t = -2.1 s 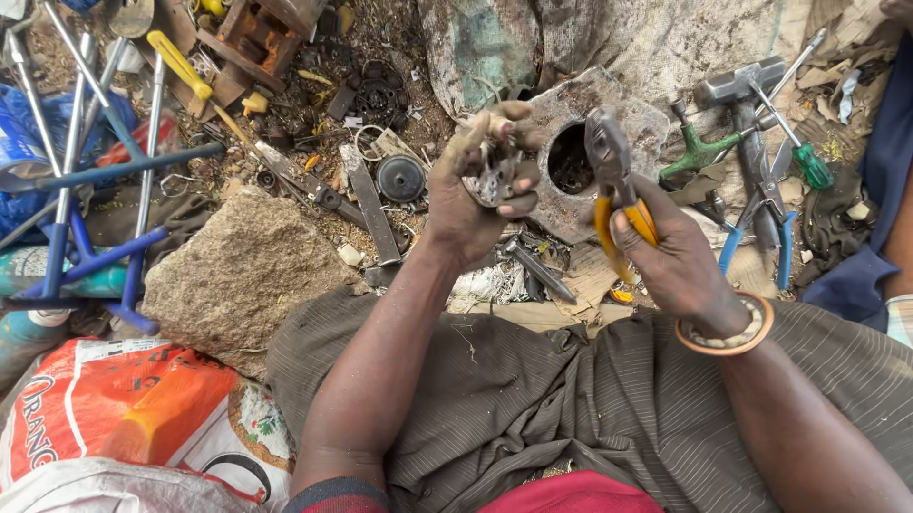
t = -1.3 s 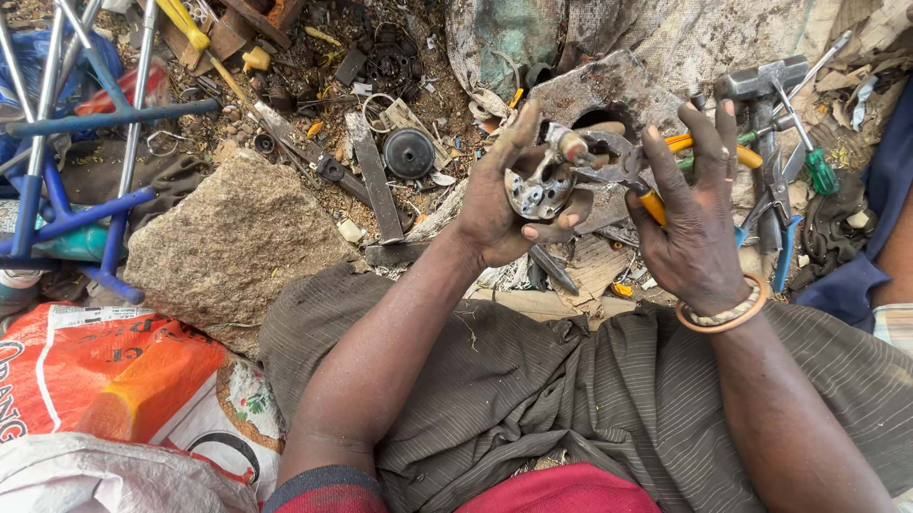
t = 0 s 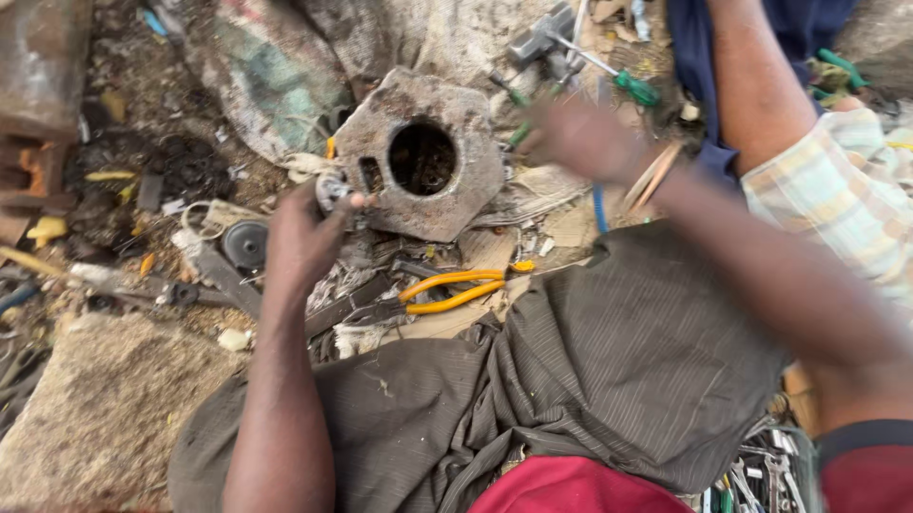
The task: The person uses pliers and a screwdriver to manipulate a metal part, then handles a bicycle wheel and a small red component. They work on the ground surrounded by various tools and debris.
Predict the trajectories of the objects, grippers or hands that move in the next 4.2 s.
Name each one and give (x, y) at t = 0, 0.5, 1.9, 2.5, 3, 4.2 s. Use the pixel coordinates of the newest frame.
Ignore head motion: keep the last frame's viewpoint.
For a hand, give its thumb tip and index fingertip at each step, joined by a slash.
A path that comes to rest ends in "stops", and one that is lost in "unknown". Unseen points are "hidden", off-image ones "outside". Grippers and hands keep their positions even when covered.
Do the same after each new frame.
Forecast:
small metal carburetor part: (334, 192) (368, 196) (394, 190) (396, 188) (398, 196) (400, 195)
green-handled screwdriver: (611, 73) (627, 80) (468, 242) (460, 242) (457, 204) (489, 237)
left hand: (353, 202)/(338, 189) (380, 224)/(345, 154) (402, 219)/(364, 156) (400, 208)/(365, 171) (401, 208)/(356, 178) (398, 216)/(371, 173)
right hand: (527, 158)/(523, 157) (633, 101)/(642, 71) (511, 251)/(499, 218) (493, 256)/(481, 225) (510, 220)/(468, 195) (530, 252)/(512, 220)

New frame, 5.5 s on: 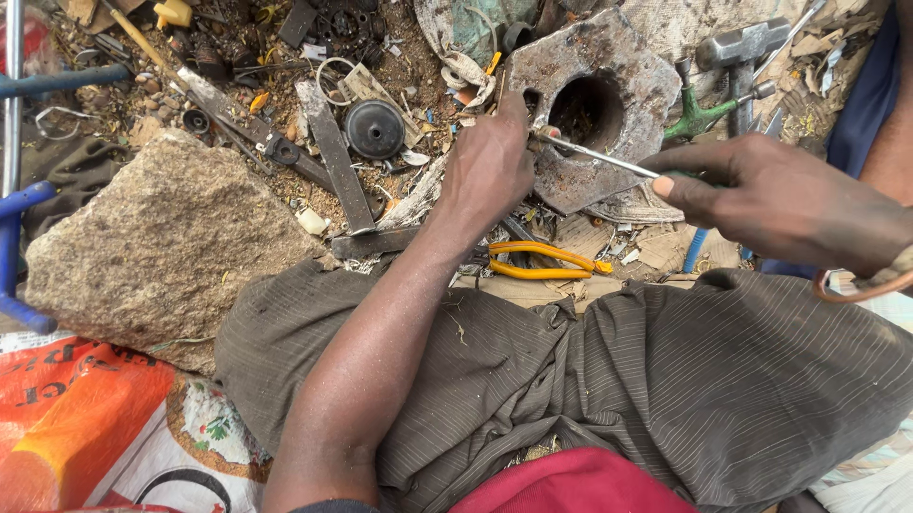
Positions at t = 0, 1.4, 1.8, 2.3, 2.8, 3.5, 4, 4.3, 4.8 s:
small metal carburetor part: (534, 135) (519, 115) stops
green-handled screwdriver: (649, 174) (655, 138) (652, 140) (650, 156) (651, 160) (648, 144) (643, 169) (630, 188) (623, 196)
left hand: (498, 144)/(515, 117) (489, 138)/(494, 102) (487, 137)/(492, 99) (493, 140)/(496, 111) (491, 138)/(503, 117) (490, 133)/(499, 101) (492, 139)/(499, 116) stops
right hand: (660, 189)/(661, 161) (660, 155)/(680, 108) (683, 144)/(683, 134) (695, 155)/(691, 202) (690, 160)/(700, 201) (668, 138)/(666, 160) (663, 168)/(656, 176) (645, 186)/(629, 190) (638, 197)/(626, 189)

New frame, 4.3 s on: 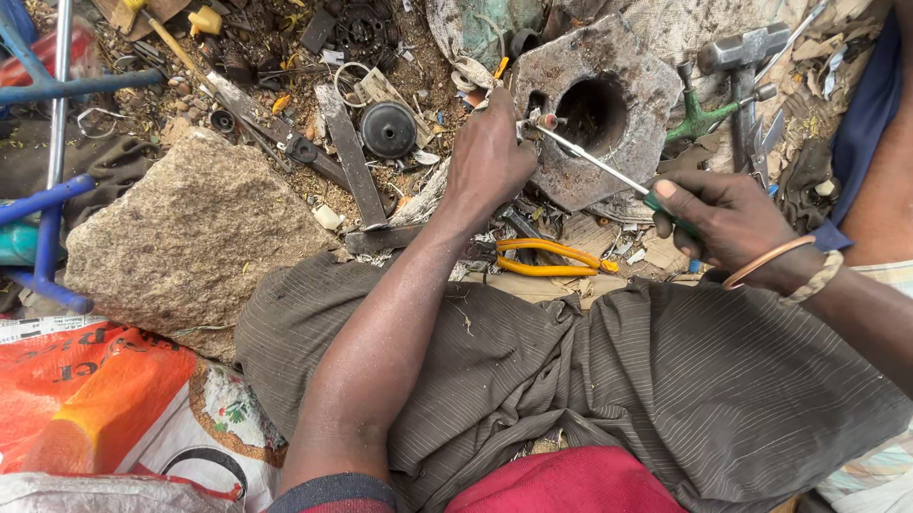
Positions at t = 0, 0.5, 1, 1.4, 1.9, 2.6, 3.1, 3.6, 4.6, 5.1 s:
green-handled screwdriver: (642, 192) (635, 201) (651, 167) (643, 146) (649, 144) (657, 117) (656, 111) (656, 91) (664, 77) (664, 74)
left hand: (510, 149)/(507, 120) (502, 144)/(508, 120) (503, 140)/(516, 122) (499, 136)/(508, 101) (506, 129)/(509, 98) (495, 126)/(503, 94) (497, 130)/(494, 68) (500, 132)/(520, 90) (496, 139)/(507, 83) (498, 138)/(508, 81)
right hand: (656, 191)/(641, 195) (650, 201)/(637, 194) (665, 170)/(667, 154) (649, 160)/(672, 139) (652, 150)/(675, 153) (670, 142)/(681, 89) (664, 125)/(695, 73) (674, 99)/(740, 50) (587, 100)/(617, 70) (591, 99)/(618, 63)

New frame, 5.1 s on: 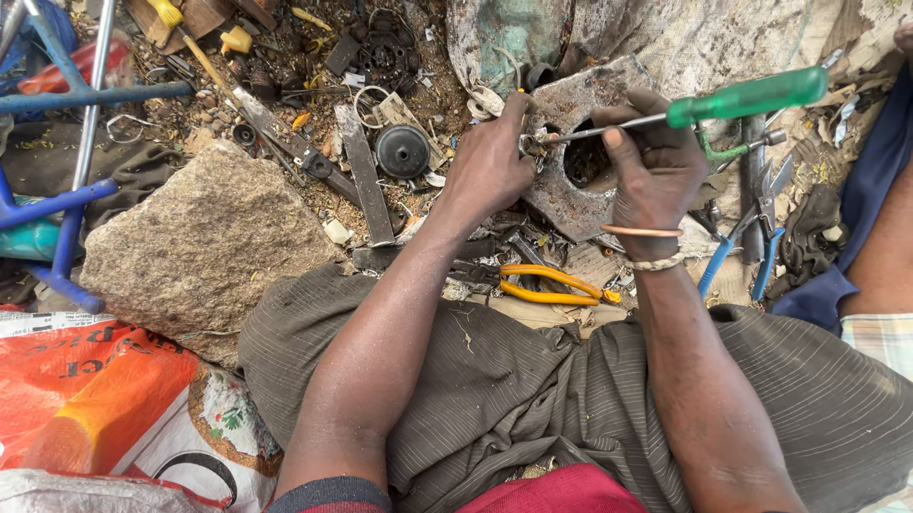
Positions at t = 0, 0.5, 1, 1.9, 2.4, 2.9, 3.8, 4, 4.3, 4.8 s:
small metal carburetor part: (535, 145) (534, 143) (570, 150) (522, 122) (502, 83) (505, 128) outside (382, 123) (376, 117) (381, 135)
green-handled screwdriver: (676, 114) (743, 99) (630, 120) hidden (717, 191) (775, 246) (694, 213) (719, 212) (845, 282) (704, 250)
left hand: (511, 162)/(524, 108) (515, 163)/(527, 110) (548, 155)/(568, 94) (549, 114)/(535, 16) (510, 104)/(502, 36) (520, 155)/(495, 70) outside (411, 105)/(393, 81) (387, 113)/(375, 91) (400, 141)/(392, 133)
right hand: (604, 132)/(632, 100) (667, 122)/(673, 120) (589, 140)/(591, 139) outside/(132, 502) (692, 195)/(685, 192) (714, 219)/(694, 208) (657, 211)/(643, 208) (681, 198)/(666, 193) (747, 217)/(730, 192) (657, 216)/(649, 205)

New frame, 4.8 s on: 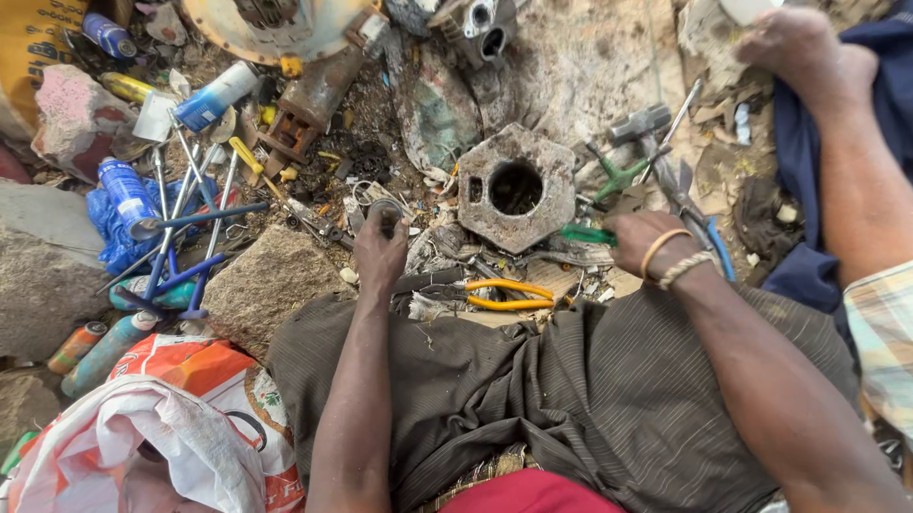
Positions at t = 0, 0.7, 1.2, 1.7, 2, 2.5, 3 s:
small metal carburetor part: (382, 218) (384, 220) (362, 222) hidden hidden hidden hidden
green-handled screwdriver: (606, 238) (593, 252) (658, 231) stops
finned metal cylinder head: (475, 29) (475, 29) (490, 25) (484, 55) (520, 80) (530, 77) (513, 83)
left hand: (402, 223)/(398, 219) (414, 222)/(407, 221) (505, 67)/outside (493, 61)/(468, 15) (410, 9)/(403, 26) (562, 114)/(530, 37) (522, 105)/(483, 60)
right hand: (617, 239)/(612, 234) (593, 284)/(581, 265) (566, 286)/(556, 269) (561, 285)/(544, 256) (560, 283)/(547, 258) (554, 287)/(535, 263) (553, 284)/(533, 266)

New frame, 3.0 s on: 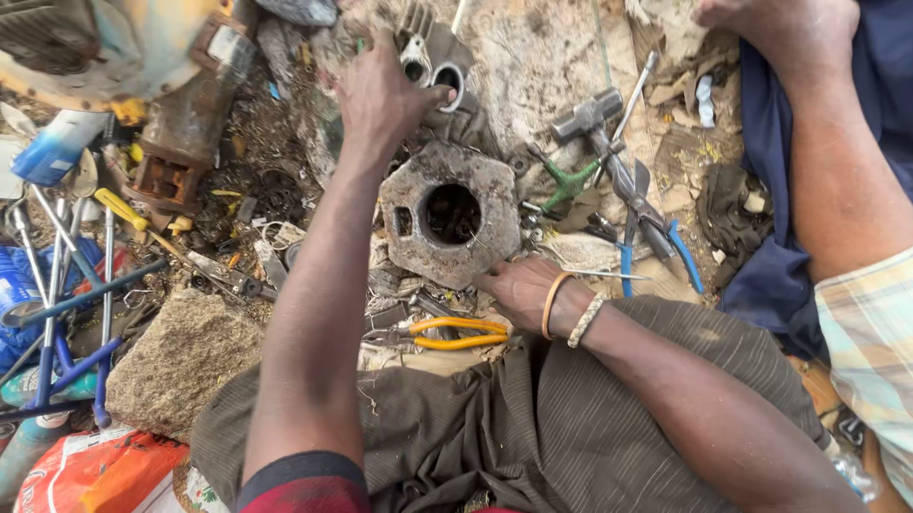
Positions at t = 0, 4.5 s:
finned metal cylinder head: (428, 71) (98, 200)
left hand: (445, 94)/(390, 42) (264, 245)/(254, 230)
right hand: (504, 301)/(480, 282) (742, 44)/outside

